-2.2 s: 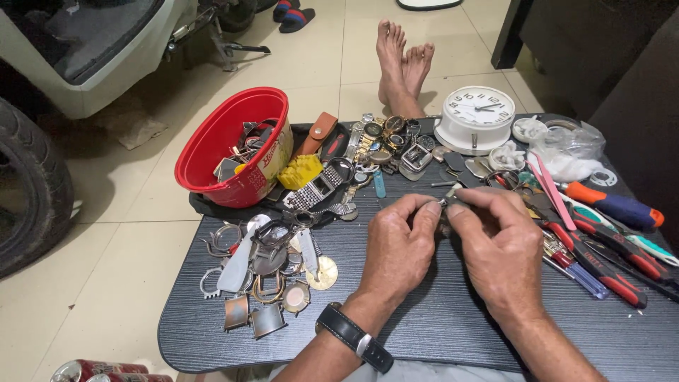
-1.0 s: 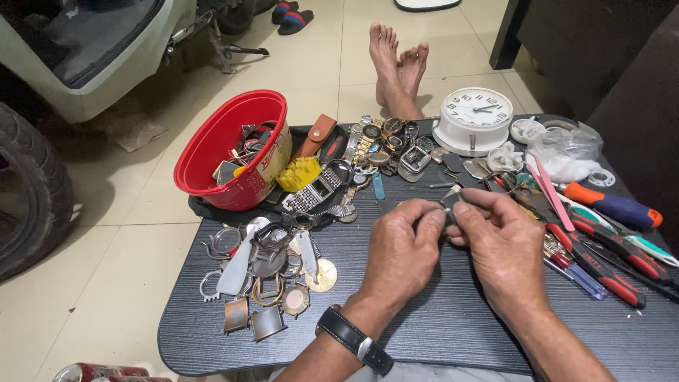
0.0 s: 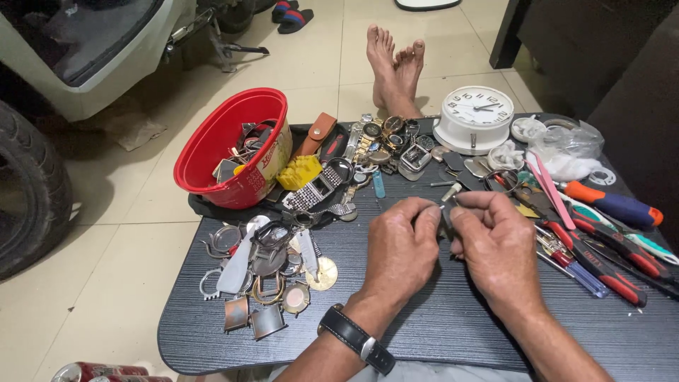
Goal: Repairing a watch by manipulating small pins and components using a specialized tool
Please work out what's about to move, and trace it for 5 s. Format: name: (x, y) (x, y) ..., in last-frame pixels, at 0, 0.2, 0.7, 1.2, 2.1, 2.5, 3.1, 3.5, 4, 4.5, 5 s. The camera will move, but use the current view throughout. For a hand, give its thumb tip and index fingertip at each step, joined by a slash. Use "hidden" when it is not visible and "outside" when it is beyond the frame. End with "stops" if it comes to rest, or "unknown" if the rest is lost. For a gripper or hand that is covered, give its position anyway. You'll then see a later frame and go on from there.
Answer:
dark gray sandpaper piece: (448, 215) (447, 219) (447, 219) (446, 220) (447, 217) (458, 206) stops
left hand: (433, 215)/(443, 217) (432, 213)/(442, 215) (434, 213)/(444, 217) (430, 215)/(436, 216) (431, 212)/(444, 210) (441, 223)/(455, 209) (438, 219)/(451, 205) (440, 220)/(455, 210) (439, 229)/(453, 218) (435, 229)/(450, 217) (437, 224)/(453, 212)
right hand: (456, 215)/(459, 202) (455, 213)/(458, 200) (458, 214)/(459, 202) (455, 219)/(452, 208) (455, 215)/(461, 206) (465, 206)/(470, 197) (465, 212)/(469, 201) stops

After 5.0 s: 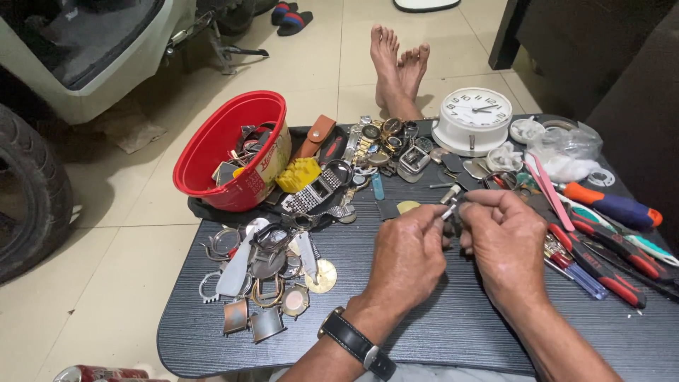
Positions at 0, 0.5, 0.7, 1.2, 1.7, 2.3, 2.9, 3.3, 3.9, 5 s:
left hand: (435, 224)/(450, 212) (435, 222)/(450, 209) (436, 223)/(454, 210) (429, 217)/(442, 207) (440, 216)/(452, 213) (440, 221)/(452, 213) (431, 215)/(446, 211) (433, 219)/(447, 215) (441, 220)/(453, 216) (433, 215)/(441, 224)

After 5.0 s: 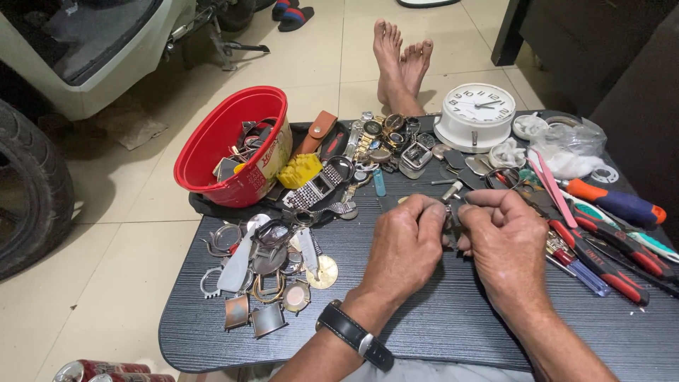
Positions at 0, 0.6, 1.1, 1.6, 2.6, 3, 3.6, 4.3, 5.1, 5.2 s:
left hand: (437, 212)/(445, 220) (435, 212)/(446, 222) (435, 209)/(445, 219) (437, 215)/(440, 222) (446, 225)/(452, 213) (440, 215)/(455, 207) (443, 217)/(456, 209) (438, 217)/(455, 213) (440, 218)/(457, 214) (434, 214)/(451, 209)
right hand: (467, 213)/(465, 203) (465, 212)/(464, 200) (477, 203)/(479, 193) (465, 211)/(464, 201) (473, 207)/(473, 199) (467, 215)/(468, 204) (471, 210)/(473, 199) (472, 205)/(473, 195) (474, 206)/(475, 195) (463, 215)/(464, 204)

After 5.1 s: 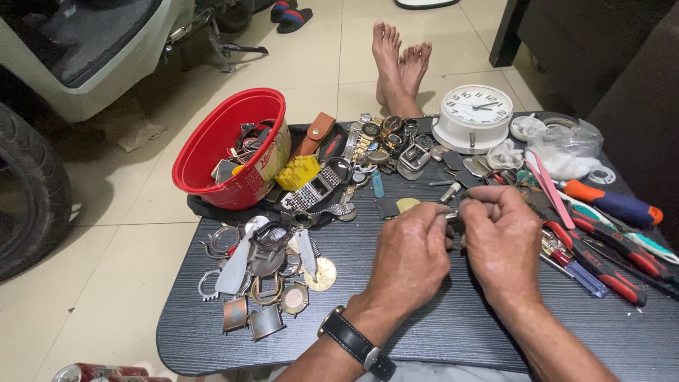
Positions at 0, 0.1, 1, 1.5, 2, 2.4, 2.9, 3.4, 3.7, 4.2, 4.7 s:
dark gray sandpaper piece: (459, 205) (452, 218) (453, 215) (453, 214) (452, 215) (451, 217) (452, 215) (451, 212) (450, 213) (451, 213) (446, 224)
left hand: (439, 219)/(455, 216) (433, 216)/(449, 211) (430, 208)/(443, 218) (432, 210)/(441, 220) (435, 215)/(436, 223) (434, 216)/(436, 225) (434, 215)/(439, 226) (433, 215)/(438, 226) (429, 215)/(436, 225) (430, 218)/(436, 228) (421, 212)/(433, 223)
right hand: (472, 208)/(473, 196) (462, 216)/(463, 206) (465, 215)/(466, 204) (461, 215)/(463, 203) (464, 216)/(461, 210) (461, 222)/(459, 213) (463, 219)/(461, 207) (460, 215)/(458, 202) (460, 217)/(457, 204) (460, 218)/(457, 205) (454, 220)/(455, 206)

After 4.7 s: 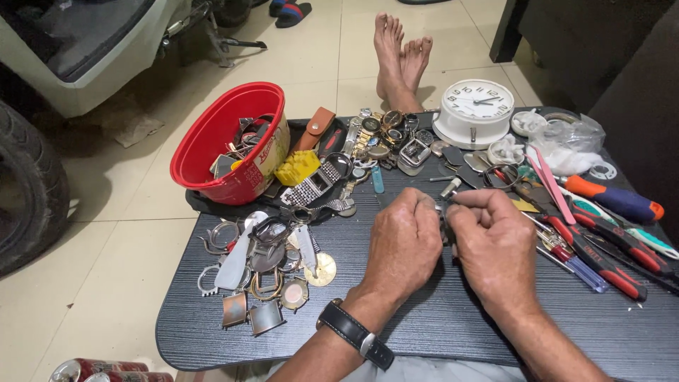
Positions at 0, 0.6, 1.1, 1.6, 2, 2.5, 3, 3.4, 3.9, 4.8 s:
dark gray sandpaper piece: (448, 220) (449, 221) (451, 220) (462, 210) (455, 209) (451, 208) (446, 212) (450, 206) (450, 210) (450, 204)
left hand: (423, 207)/(435, 219) (429, 210)/(439, 220) (434, 212)/(437, 222) (421, 210)/(441, 216) (439, 210)/(443, 223) (433, 206)/(441, 220) (429, 198)/(440, 224) (433, 203)/(444, 226) stops
right hand: (456, 216)/(456, 202) (455, 213)/(456, 200) (460, 213)/(459, 207) (474, 206)/(477, 196) (464, 209)/(464, 201) (465, 205)/(466, 196) (460, 210)/(463, 198) (462, 203)/(466, 196) (460, 206)/(460, 202) (461, 200)/(464, 192)

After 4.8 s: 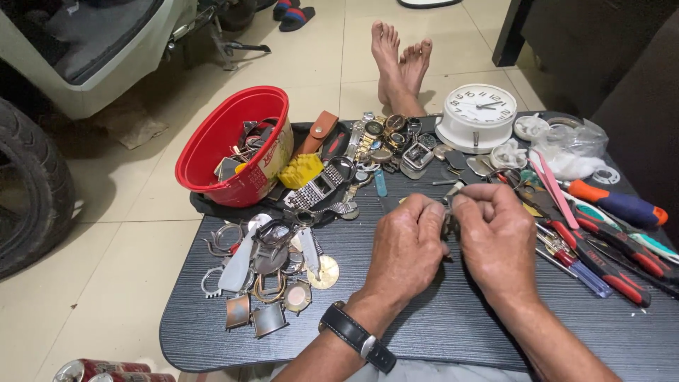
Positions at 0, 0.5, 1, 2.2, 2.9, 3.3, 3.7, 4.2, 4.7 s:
right hand: (462, 203)/(465, 195) (464, 206)/(468, 198) (456, 212)/(458, 202) (469, 202)/(469, 198) (464, 216)/(467, 208) (466, 214)/(465, 208) (466, 209)/(461, 201) (461, 212)/(459, 204) (469, 205)/(474, 196)

